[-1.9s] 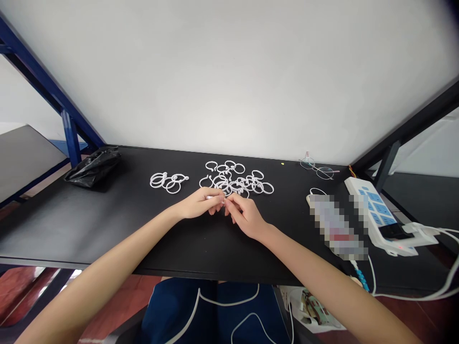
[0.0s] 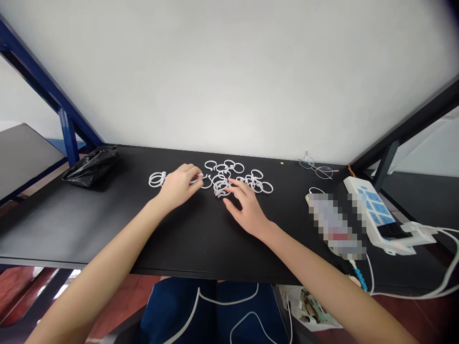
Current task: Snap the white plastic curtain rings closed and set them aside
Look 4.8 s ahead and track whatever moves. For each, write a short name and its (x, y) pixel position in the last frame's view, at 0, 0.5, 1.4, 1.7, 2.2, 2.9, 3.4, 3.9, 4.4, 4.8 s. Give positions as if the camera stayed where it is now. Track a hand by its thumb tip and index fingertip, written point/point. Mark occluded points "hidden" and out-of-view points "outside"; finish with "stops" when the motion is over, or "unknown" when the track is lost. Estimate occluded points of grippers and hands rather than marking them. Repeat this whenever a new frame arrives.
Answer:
white plastic curtain ring: (194, 181) hidden hidden (179, 182) stops
white plastic curtain ring: (205, 182) (205, 182) (205, 182) (206, 182) (210, 183) (222, 191) stops
left hand: (202, 177)/(201, 180) (187, 177)/(188, 179) (192, 180)/(196, 178) (206, 190)/(211, 191) (212, 189)/(212, 193) (226, 198)/(225, 200) (226, 202)/(221, 204) stops
right hand: (227, 200)/(223, 192) (225, 204)/(220, 196) (226, 202)/(223, 199) (227, 201)/(224, 199) (228, 201)/(224, 199) (235, 193)/(232, 179) (230, 197)/(229, 197) (229, 197)/(228, 199) stops

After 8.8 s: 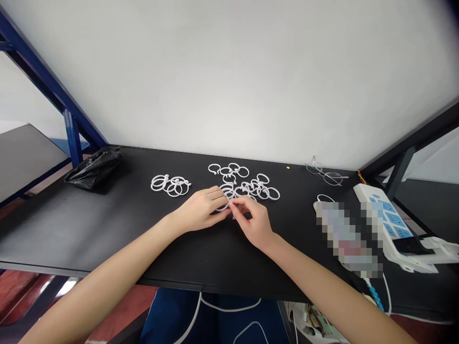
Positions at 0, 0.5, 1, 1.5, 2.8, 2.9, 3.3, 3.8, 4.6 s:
left hand: (230, 210)/(225, 211) (229, 210)/(225, 211) (230, 210)/(225, 212) (229, 209)/(228, 207) (230, 208)/(226, 203) (230, 208)/(229, 196) (231, 208)/(231, 202) (230, 202)/(228, 205) (230, 206)/(227, 212)
right hand: (233, 206)/(230, 206) (233, 206)/(230, 206) (233, 206)/(230, 205) (234, 204)/(231, 202) (238, 202)/(235, 202) (239, 201)/(236, 200) (234, 205)/(232, 205) (233, 208)/(235, 221) (231, 208)/(237, 222)

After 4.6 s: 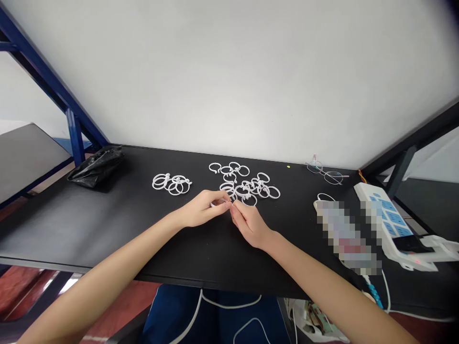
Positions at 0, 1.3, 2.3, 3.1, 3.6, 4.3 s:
white plastic curtain ring: (221, 203) hidden (177, 171) stops
white plastic curtain ring: (215, 167) (215, 167) (217, 168) (223, 186) (228, 195) (230, 197)
left hand: (231, 204)/(228, 210) (183, 170)/(180, 174) (215, 174)/(218, 173) (233, 187)/(230, 191) (241, 202)/(233, 204) (242, 209)/(236, 196)
right hand: (232, 207)/(238, 220) (230, 210)/(236, 223) (231, 209)/(235, 221) (241, 196)/(238, 191) (240, 196)/(238, 198) (241, 197)/(234, 198)

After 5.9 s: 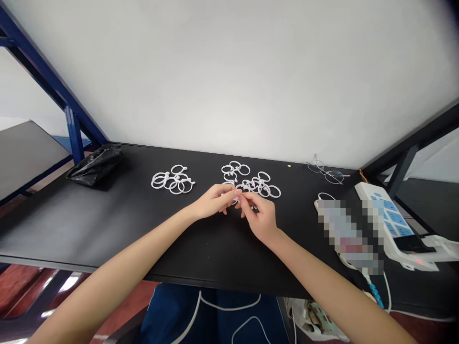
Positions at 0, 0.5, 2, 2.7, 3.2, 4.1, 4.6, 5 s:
white plastic curtain ring: (233, 198) (232, 197) (231, 194) (233, 198) (223, 187) hidden hidden (193, 187)
left hand: (241, 191)/(235, 204) (240, 190)/(234, 203) (237, 190)/(236, 197) (242, 194)/(236, 212) (228, 183)/(227, 187) (202, 183)/(201, 184) (206, 184)/(208, 183) (219, 189)/(221, 191)
right hand: (241, 198)/(237, 202) (239, 199)/(234, 199) (241, 198)/(243, 213) (243, 197)/(244, 211) (239, 199)/(240, 212) (236, 202)/(237, 214) (234, 203)/(236, 215) (232, 205)/(237, 218)

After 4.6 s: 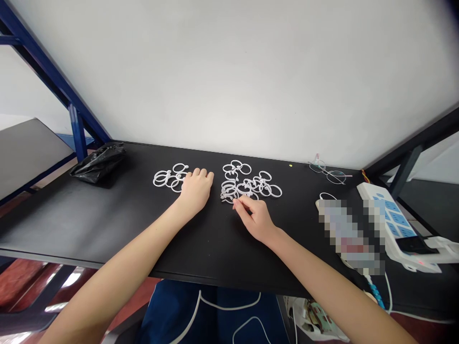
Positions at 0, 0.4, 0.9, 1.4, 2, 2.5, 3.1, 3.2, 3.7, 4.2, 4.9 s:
white plastic curtain ring: (228, 184) (228, 184) (229, 185) (229, 184) (228, 182) (228, 182) (230, 185) (232, 187) (236, 191) (238, 193) (238, 197)
left hand: (207, 183)/(209, 182) (221, 188)/(222, 189) (223, 189)/(225, 190) (225, 190)/(226, 191) (227, 188)/(224, 193) (232, 188)/(229, 191) (233, 188)/(230, 187) (235, 189)/(230, 189) (237, 194)/(238, 189) (240, 197)/(246, 186) (243, 205)/(249, 184)
right hand: (235, 202)/(237, 214) (234, 203)/(238, 217) (232, 206)/(230, 201) (235, 205)/(232, 206) (235, 204)/(232, 204) (235, 203)/(233, 206) (235, 202)/(233, 206) (237, 200)/(234, 199) (242, 196)/(240, 195) (243, 197)/(240, 194) (247, 196)/(247, 196)

